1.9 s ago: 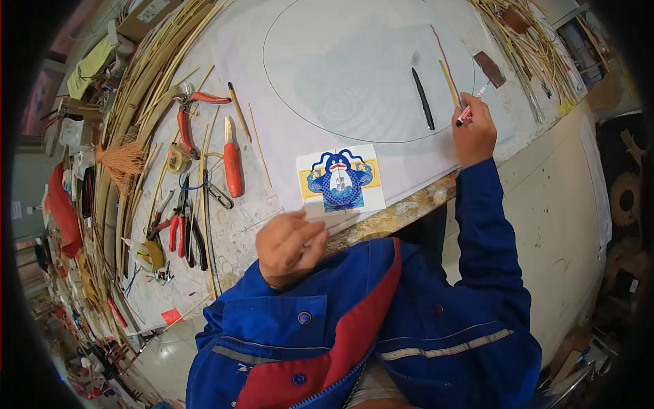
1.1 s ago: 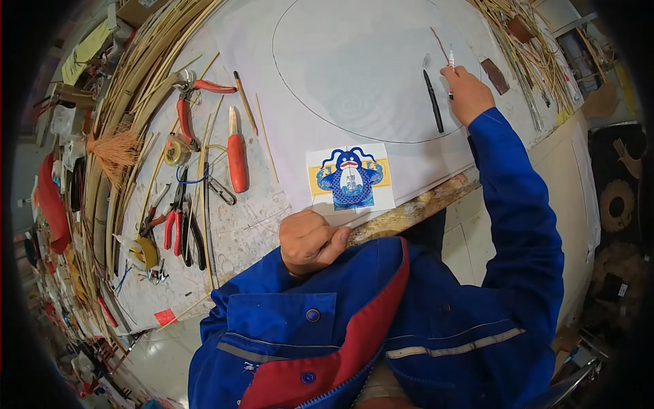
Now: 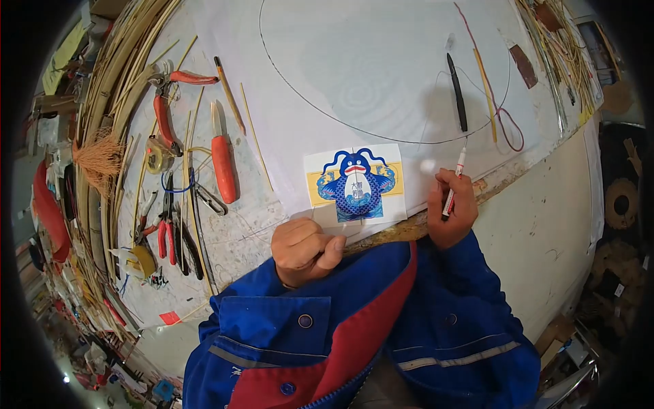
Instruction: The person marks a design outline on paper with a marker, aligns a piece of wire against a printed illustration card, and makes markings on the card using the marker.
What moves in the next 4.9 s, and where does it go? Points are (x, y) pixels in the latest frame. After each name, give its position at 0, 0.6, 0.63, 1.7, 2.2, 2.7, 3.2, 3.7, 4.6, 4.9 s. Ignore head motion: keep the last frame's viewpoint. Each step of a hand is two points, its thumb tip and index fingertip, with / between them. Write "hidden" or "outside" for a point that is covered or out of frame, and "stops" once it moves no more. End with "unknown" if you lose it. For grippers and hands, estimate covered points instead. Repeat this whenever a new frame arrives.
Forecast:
white marker pen with red label: (455, 182) (454, 180) (454, 181) (458, 173) (449, 84) (488, 175) (438, 183) (416, 226) (399, 165) (402, 153)
thin piece of wire: (424, 94) (424, 94) (424, 94) (424, 94) (428, 102) (436, 116) (414, 116) (365, 200) (351, 171) (358, 166)
left hand: (344, 237)/(330, 243) (341, 233)/(330, 243) (341, 233)/(330, 244) (346, 234)/(333, 249) (351, 242)/(334, 257) (313, 234)/(294, 225) (301, 203)/(276, 176) (335, 185)/(323, 149) (323, 181)/(315, 175) (334, 191)/(325, 178)
right hand: (437, 186)/(441, 172) (438, 185)/(444, 172) (438, 185)/(444, 173) (441, 175)/(444, 161) (428, 91)/(438, 81) (445, 181)/(461, 174) (411, 194)/(420, 187) (393, 259)/(399, 251) (386, 177)/(384, 172) (397, 168)/(390, 162)

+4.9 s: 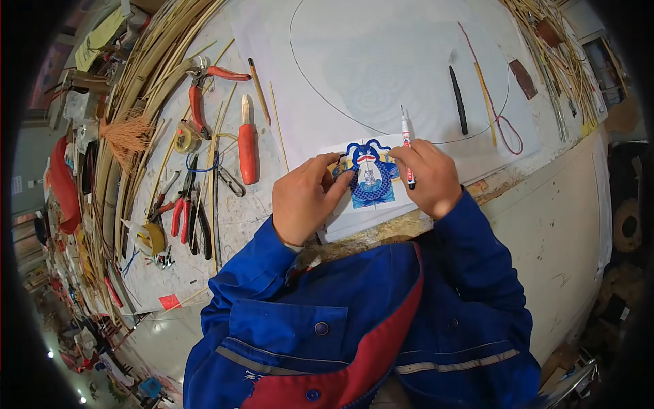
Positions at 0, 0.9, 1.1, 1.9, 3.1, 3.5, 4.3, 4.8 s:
thin piece of wire: (368, 160) (381, 148) (380, 149) (368, 152) (369, 155) stops
left hand: (345, 176)/(338, 164) (374, 193)/(376, 174) (376, 193)/(376, 176) (344, 169)/(343, 161) (341, 164)/(340, 158) (346, 166)/(343, 160) stops

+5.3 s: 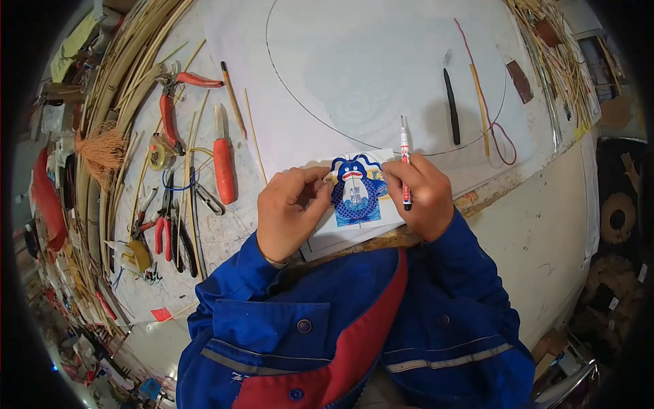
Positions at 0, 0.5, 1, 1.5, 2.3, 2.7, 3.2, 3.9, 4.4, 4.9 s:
white marker pen with red label: (405, 163) (450, 170) (473, 179) (446, 174) (391, 133) (473, 152) (424, 174) (415, 180) (401, 133) (402, 143)
thin piece of wire: (356, 175) (331, 173) (332, 147) (353, 142) (345, 141) (334, 152) (351, 169) (356, 164) (363, 158) (358, 146)
left hand: (329, 187)/(324, 174) (326, 183)/(320, 175) (333, 185)/(332, 180) (324, 196)/(324, 189) (312, 161)/(323, 156) (302, 170)/(312, 159) (313, 167)/(308, 162) (323, 170)/(322, 164) (319, 172)/(336, 167) (321, 153)/(336, 145)
right hand: (392, 177)/(387, 166) (423, 186)/(420, 172) (459, 185)/(453, 171) (424, 182)/(423, 169) (386, 152)/(373, 136) (434, 155)/(442, 139) (403, 191)/(406, 176) (396, 195)/(398, 183) (410, 154)/(398, 148) (406, 164)/(394, 155)

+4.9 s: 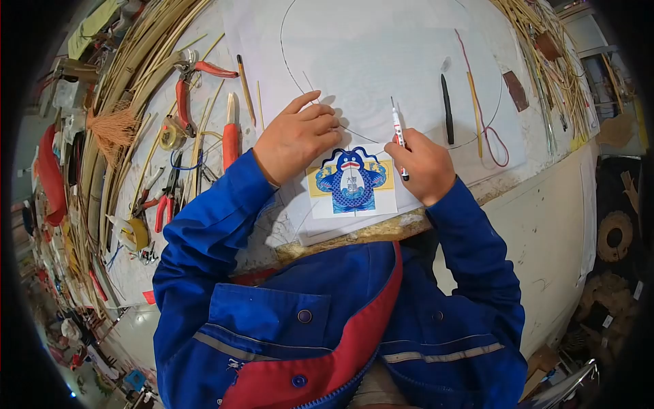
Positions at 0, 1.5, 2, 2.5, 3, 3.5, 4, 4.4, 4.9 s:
white marker pen with red label: (399, 138) (399, 135) (401, 139) (410, 145) (481, 184) (392, 137) (399, 143) (390, 145) (386, 148)
thin piece of wire: (358, 138) (361, 144) (360, 144) (360, 148) (322, 125) (346, 176) (359, 156) (355, 156) (363, 162)
left hand: (323, 142)/(338, 136) (342, 177)/(342, 154) (345, 179)/(350, 155) (340, 165)/(339, 154) (325, 159)/(330, 162) (316, 207)/(322, 222) (334, 162)/(330, 153) (331, 170)/(330, 158) (350, 185)/(352, 152)
right hand: (401, 158)/(391, 148) (399, 155)/(390, 146) (398, 159)/(390, 147) (397, 158)/(389, 146) (428, 192)/(438, 170) (369, 188)/(362, 159) (390, 168)/(386, 158) (382, 171)/(376, 160) (378, 178)/(372, 163)

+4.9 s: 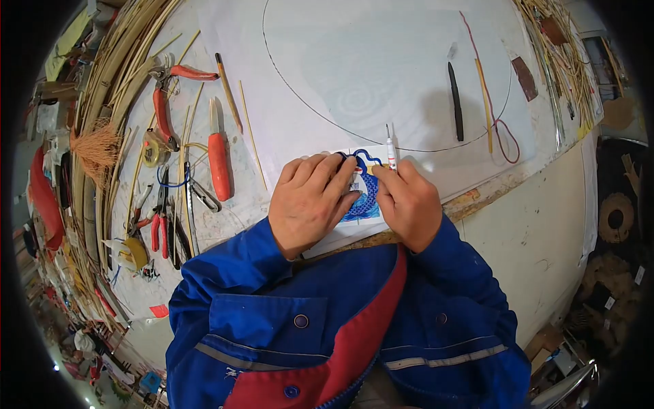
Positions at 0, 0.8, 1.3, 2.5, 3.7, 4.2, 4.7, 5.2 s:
white marker pen with red label: (391, 151) (407, 164) (414, 172) (420, 183) (388, 172) (403, 156) (410, 151) (407, 148)
thin piece of wire: (366, 169) (352, 173) (355, 186) (374, 210) (349, 189) (355, 177) stops
left hand: (352, 194)/(354, 159) (314, 183)/(304, 159) (313, 199)/(309, 195) (377, 223)/(378, 219) (316, 188)/(316, 173) (324, 181)/(313, 182) (328, 182)/(315, 189) (330, 183)/(315, 192)
right hand: (383, 184)/(376, 169) (392, 184)/(387, 173) (396, 194)/(395, 183) (382, 202)/(390, 192) (383, 202)/(377, 193) (389, 182)/(388, 174) (397, 175)/(394, 167) (397, 172)/(392, 165)

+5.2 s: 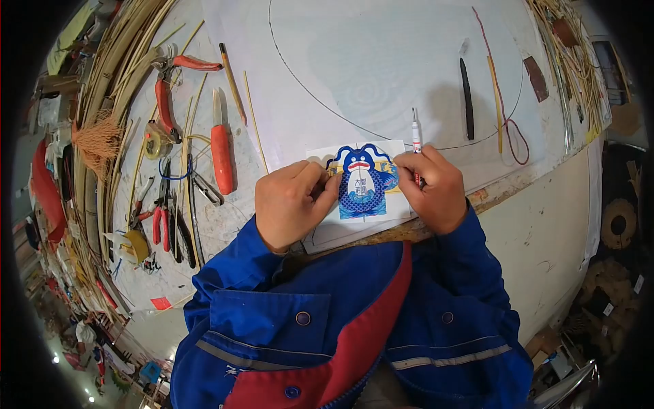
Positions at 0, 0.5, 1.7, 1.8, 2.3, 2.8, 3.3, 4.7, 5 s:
white marker pen with red label: (417, 144) (415, 148) (408, 118) (405, 111) (398, 114) (399, 115) (413, 116) (387, 116) (387, 114)
thin piece of wire: (366, 169) (365, 168) (378, 158) (375, 152) (380, 158) (371, 141) (368, 132) (360, 131) (361, 132)
right hand: (405, 169)/(400, 162) (405, 173)/(399, 165) (424, 151)/(408, 142) (425, 145)/(408, 137) (417, 149)/(403, 142) (420, 138)/(408, 130) (406, 139)/(398, 131) (370, 149)/(379, 147) (369, 146)/(379, 146)

